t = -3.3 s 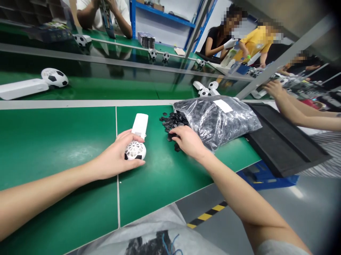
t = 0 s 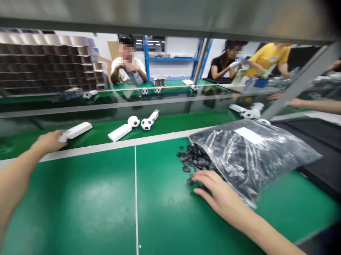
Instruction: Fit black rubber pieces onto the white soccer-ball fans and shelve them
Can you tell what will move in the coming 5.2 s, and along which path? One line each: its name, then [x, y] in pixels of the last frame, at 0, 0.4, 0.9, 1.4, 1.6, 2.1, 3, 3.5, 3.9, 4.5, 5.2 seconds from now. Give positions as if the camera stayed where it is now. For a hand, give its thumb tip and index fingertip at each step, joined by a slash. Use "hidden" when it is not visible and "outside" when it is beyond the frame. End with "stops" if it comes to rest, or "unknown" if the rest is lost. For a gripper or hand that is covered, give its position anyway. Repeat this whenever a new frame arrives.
white soccer-ball fan: [70, 133] [111, 165] [155, 185] [164, 194] [164, 194] [164, 193] [160, 193] [150, 188] [149, 187] [151, 185] [153, 184]
black rubber piece: hidden hidden [189, 181] [183, 199] [174, 201] [169, 196] [166, 198] [155, 195] [155, 194] hidden hidden
black rubber piece: hidden hidden hidden hidden hidden hidden hidden [177, 195] [167, 199] [164, 200] [150, 204]
left hand: [74, 132]/[73, 129] [100, 186]/[117, 162] [169, 210]/[159, 181] [169, 203]/[168, 168] [170, 206]/[171, 169] [172, 201]/[173, 174] [160, 196]/[171, 173] [164, 206]/[167, 172] [174, 206]/[168, 174] [165, 205]/[171, 178] [156, 211]/[167, 182]
right hand: [197, 188]/[192, 181] [192, 181]/[190, 178] [190, 184]/[187, 182] [186, 200]/[183, 200] [178, 204]/[177, 205] [172, 198]/[172, 179] [193, 176]/[191, 175] [180, 195]/[177, 196] [171, 198]/[170, 200] [183, 169]/[182, 165] [185, 183]/[180, 183]

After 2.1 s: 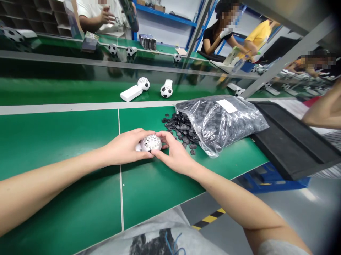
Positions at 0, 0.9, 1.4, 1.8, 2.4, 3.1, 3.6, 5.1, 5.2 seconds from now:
white soccer-ball fan: [147, 144] [143, 146] [133, 141] [132, 140] [134, 138] stops
black rubber piece: [151, 151] [148, 154] [138, 151] [138, 150] hidden hidden hidden hidden hidden
black rubber piece: hidden hidden [158, 149] [149, 152] [146, 154] [132, 158] [129, 157] hidden hidden
black rubber piece: hidden hidden hidden hidden hidden [164, 141] [148, 151] [142, 156] [142, 157]
left hand: [153, 154]/[156, 135] [142, 152]/[154, 135] [146, 159]/[151, 133] [155, 158]/[151, 135] [147, 157]/[154, 138] [138, 163]/[150, 141] [134, 160]/[151, 144] [143, 159]/[150, 147] [142, 159]/[150, 147]
right hand: [153, 152]/[154, 137] [174, 139]/[172, 139] [160, 149]/[159, 150] [152, 151]/[151, 153] [166, 132]/[165, 130] [166, 142]/[161, 142] [153, 153]/[145, 153] [142, 156]/[149, 154] [142, 157]/[149, 154]

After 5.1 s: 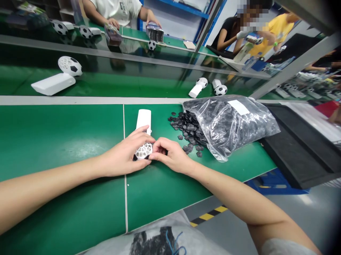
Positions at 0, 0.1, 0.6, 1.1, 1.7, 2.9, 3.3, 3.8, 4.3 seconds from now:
white soccer-ball fan: [143, 136] [143, 136] [146, 136] [141, 142] [140, 140] [135, 137] [134, 137] [135, 137] [127, 135]
black rubber piece: [148, 157] [148, 157] [146, 156] [132, 162] hidden hidden hidden hidden hidden
black rubber piece: hidden hidden hidden hidden [145, 148] [135, 150] [134, 151] [134, 149] [124, 146]
left hand: [149, 159]/[156, 147] [148, 160]/[156, 147] [147, 159]/[155, 146] [133, 164]/[146, 146] [134, 157]/[140, 136] [141, 156]/[140, 141] [138, 154]/[139, 140] [135, 151]/[138, 141] [122, 149]/[130, 133]
right hand: [148, 157]/[155, 155] [149, 157]/[155, 155] [162, 145]/[166, 143] [184, 137]/[178, 134] [149, 148]/[146, 150] [136, 151]/[135, 151] [136, 150]/[138, 149] [136, 149]/[140, 149] [160, 153]/[161, 155]

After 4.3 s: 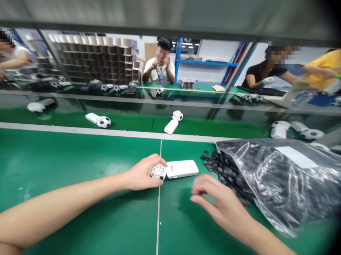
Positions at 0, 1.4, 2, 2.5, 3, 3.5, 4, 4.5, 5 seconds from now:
white soccer-ball fan: [170, 170] [219, 125] stops
clear plastic bag of black pieces: [288, 177] [288, 177] [288, 177] [289, 177] [289, 175] [302, 178] [297, 177] [301, 178] [317, 184]
left hand: [159, 180]/[167, 166] [160, 137]/[156, 130] [189, 144]/[184, 139] [216, 149]/[211, 150] [214, 148]/[208, 149] [217, 155]/[214, 153] [247, 200]/[249, 198] [245, 198]/[244, 201] [242, 209]/[241, 201]
right hand: [195, 194]/[196, 197] [262, 199]/[261, 201] [261, 203]/[260, 203] [224, 149]/[223, 145] [238, 141]/[235, 141] [266, 170]/[250, 167] [260, 192]/[254, 191] [263, 190]/[263, 191] [319, 198]/[299, 188]

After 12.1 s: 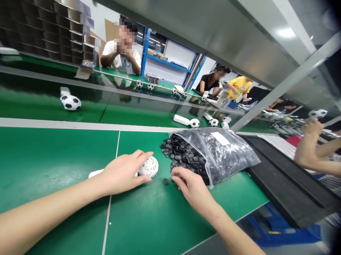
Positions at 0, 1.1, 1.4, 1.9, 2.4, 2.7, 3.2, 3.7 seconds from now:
white soccer-ball fan: [141, 168] [141, 169] [141, 168] [141, 168] [141, 167] [141, 167] [142, 167] [137, 162]
black rubber piece: hidden hidden [166, 170] [159, 172] [149, 176] [148, 175] [148, 175] [137, 170]
left hand: [151, 177]/[153, 153] [148, 178]/[153, 154] [148, 177]/[152, 154] [149, 177]/[153, 154] [152, 182]/[152, 153] [150, 177]/[152, 154] [151, 178]/[153, 157] [134, 163]/[152, 153]
right hand: [175, 177]/[171, 178] [167, 173]/[164, 174] [168, 172]/[164, 172] [165, 174]/[161, 174] [152, 177]/[153, 177] [151, 176]/[156, 171] [157, 172]/[161, 167] [165, 183]/[162, 182]

